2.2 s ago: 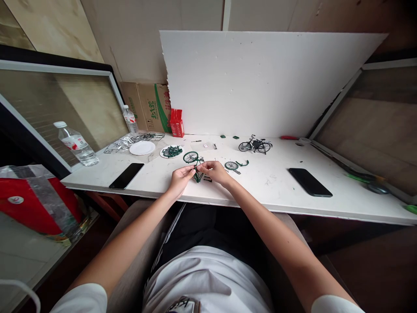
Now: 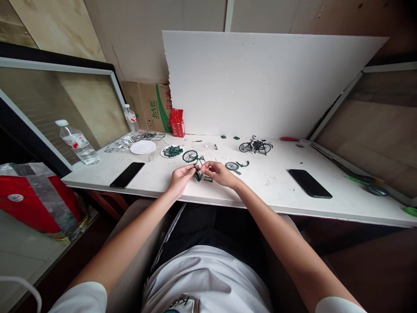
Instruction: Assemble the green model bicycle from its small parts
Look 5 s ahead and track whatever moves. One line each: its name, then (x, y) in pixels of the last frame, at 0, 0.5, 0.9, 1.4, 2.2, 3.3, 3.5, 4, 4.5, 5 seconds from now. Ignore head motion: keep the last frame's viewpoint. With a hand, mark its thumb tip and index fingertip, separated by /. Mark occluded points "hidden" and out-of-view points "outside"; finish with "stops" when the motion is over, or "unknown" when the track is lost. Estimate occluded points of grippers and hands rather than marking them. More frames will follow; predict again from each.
right hand: (202, 170)/(201, 173) (199, 166)/(198, 170) (199, 167)/(198, 171) (199, 167)/(199, 173) (199, 173)/(199, 174) (199, 170)/(200, 174) (200, 171)/(202, 174) (200, 171)/(201, 174) (210, 159)/(211, 163) (221, 173)/(222, 173)

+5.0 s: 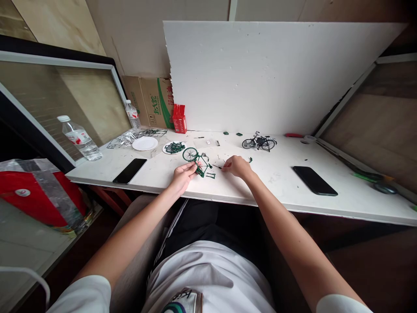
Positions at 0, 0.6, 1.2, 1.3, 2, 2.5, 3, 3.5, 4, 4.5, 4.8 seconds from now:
small silver screwdriver: (221, 168) (216, 151) (209, 157) (209, 157) (209, 157) (208, 157) (208, 159) (209, 160) (212, 161) stops
right hand: (224, 170)/(225, 170) (218, 148)/(218, 151) (207, 156)/(206, 157) (207, 156)/(205, 158) (208, 156)/(206, 158) (207, 157)/(205, 158) (206, 159)/(201, 159) (208, 159)/(200, 150) (205, 161)/(202, 156) stops

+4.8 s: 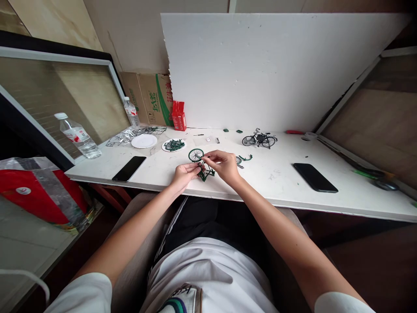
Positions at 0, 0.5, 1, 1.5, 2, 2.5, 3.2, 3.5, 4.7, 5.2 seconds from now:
green model bicycle frame with front wheel: (202, 163) (202, 164) (202, 164) (202, 164) (201, 164) (201, 165) (198, 161) (196, 159) (201, 157) (210, 159)
right hand: (203, 159)/(203, 157) (205, 158)/(200, 155) (204, 159)/(208, 163) (205, 158)/(201, 155) (203, 160)/(202, 162) (202, 160)/(206, 164) (211, 151)/(209, 151) (201, 162)/(201, 165) (204, 162)/(205, 166) (203, 165)/(205, 166)

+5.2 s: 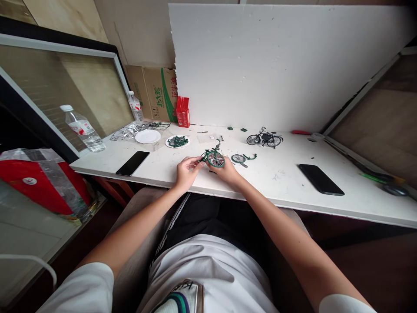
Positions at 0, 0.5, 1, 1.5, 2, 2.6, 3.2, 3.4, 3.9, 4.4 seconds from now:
right hand: (207, 162)/(209, 164) (209, 158)/(209, 155) (208, 158)/(209, 155) (211, 159)/(211, 156) (213, 159)/(214, 161) (212, 160)/(215, 161) (212, 161)/(216, 160) (210, 163)/(217, 161) (210, 163)/(219, 162) (226, 146)/(219, 155)

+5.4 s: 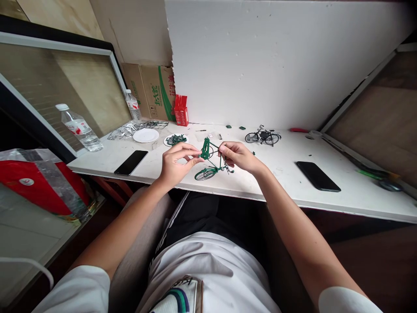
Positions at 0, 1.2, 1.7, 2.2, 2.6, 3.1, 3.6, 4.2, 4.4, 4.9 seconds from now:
green model bicycle frame with front wheel: (211, 159) (211, 161) (211, 161) (211, 161) (211, 161) (211, 161) (211, 158) (211, 161) (210, 159) (204, 148)
left hand: (204, 160)/(202, 152) (203, 159)/(201, 155) (204, 161)/(201, 155) (203, 161)/(201, 155) (203, 160)/(201, 155) (203, 160)/(201, 154) (209, 165)/(202, 144) (208, 163)/(206, 154) (206, 163)/(204, 152) (193, 145)/(202, 159)
right hand: (220, 147)/(222, 157) (221, 147)/(215, 159) (221, 147)/(213, 158) (220, 148)/(212, 157) (220, 148)/(212, 157) (220, 148)/(212, 157) (221, 147)/(214, 156) (218, 153)/(218, 160) (215, 155)/(217, 158) (216, 151)/(209, 150)

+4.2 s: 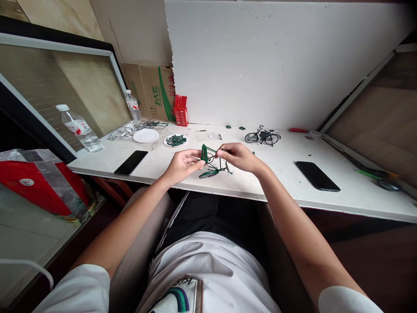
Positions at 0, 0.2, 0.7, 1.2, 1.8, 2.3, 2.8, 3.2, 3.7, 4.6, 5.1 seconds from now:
green model bicycle frame with front wheel: (211, 161) (210, 159) (204, 148) (193, 148) (189, 140) (191, 140) (192, 140) (190, 141) (191, 142) (196, 144) (212, 152)
left hand: (207, 163)/(206, 154) (205, 163)/(204, 153) (193, 145)/(202, 159) (194, 147)/(198, 147) (197, 148)/(193, 139) (201, 151)/(197, 138) (203, 153)/(199, 141) (201, 152)/(197, 144) (202, 154)/(198, 147) (197, 149)/(199, 144) (202, 153)/(202, 154)
right hand: (217, 153)/(217, 160) (215, 156)/(216, 158) (215, 152)/(209, 150) (219, 150)/(215, 130) (216, 150)/(212, 147) (219, 149)/(214, 147) (219, 150)/(211, 150) (213, 158)/(208, 152) (213, 156)/(211, 153) (211, 150)/(209, 155) (208, 154)/(210, 158)

